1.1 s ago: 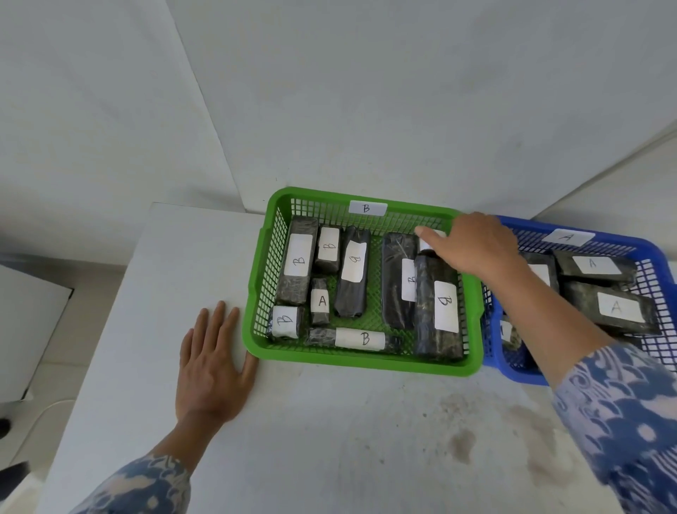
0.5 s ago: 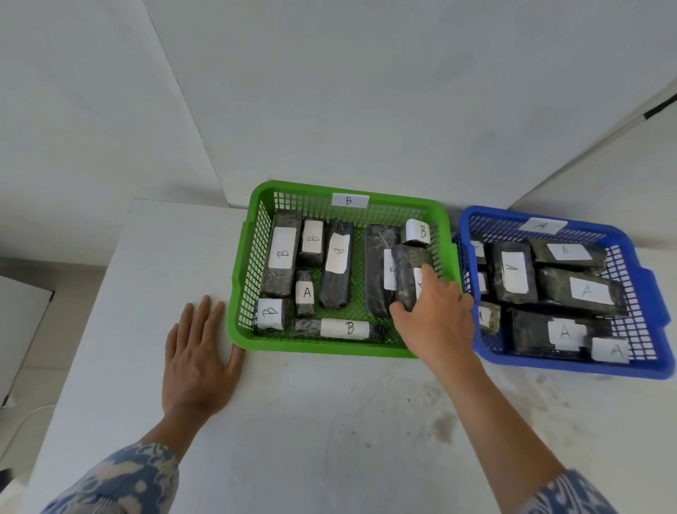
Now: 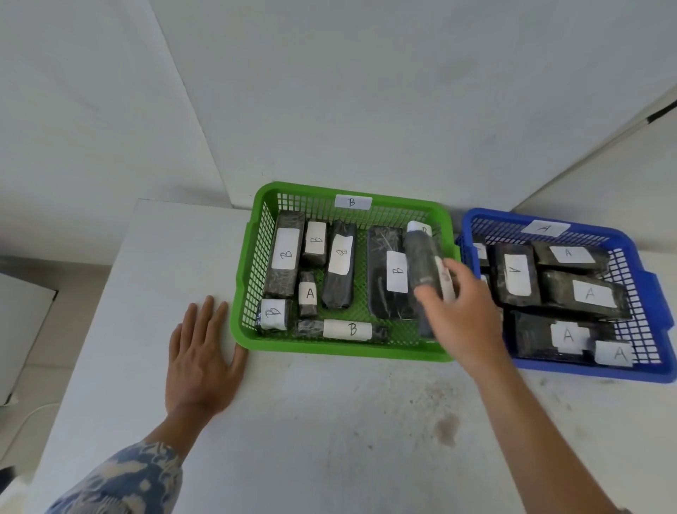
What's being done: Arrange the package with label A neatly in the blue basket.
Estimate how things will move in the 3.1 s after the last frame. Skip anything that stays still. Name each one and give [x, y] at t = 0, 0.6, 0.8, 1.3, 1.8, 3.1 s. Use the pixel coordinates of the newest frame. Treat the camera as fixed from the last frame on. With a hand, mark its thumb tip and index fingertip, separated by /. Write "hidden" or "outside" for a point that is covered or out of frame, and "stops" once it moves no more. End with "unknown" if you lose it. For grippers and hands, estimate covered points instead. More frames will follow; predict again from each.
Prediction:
small narrow black package labeled A: [308, 295] [308, 295] [308, 295] [331, 275] [462, 324] [556, 333]
large black wrapped package labeled B: [428, 281] [422, 298] stops
left hand: [242, 340]/[219, 304] [241, 340]/[218, 304] [240, 339]/[219, 305] [240, 340]/[219, 305] [215, 383]/[207, 354] [580, 336]/[568, 352]
right hand: [420, 286]/[436, 263] [305, 292]/[316, 286] [301, 292]/[324, 290] [322, 283]/[334, 285] [467, 337]/[450, 326] [620, 340]/[641, 307]

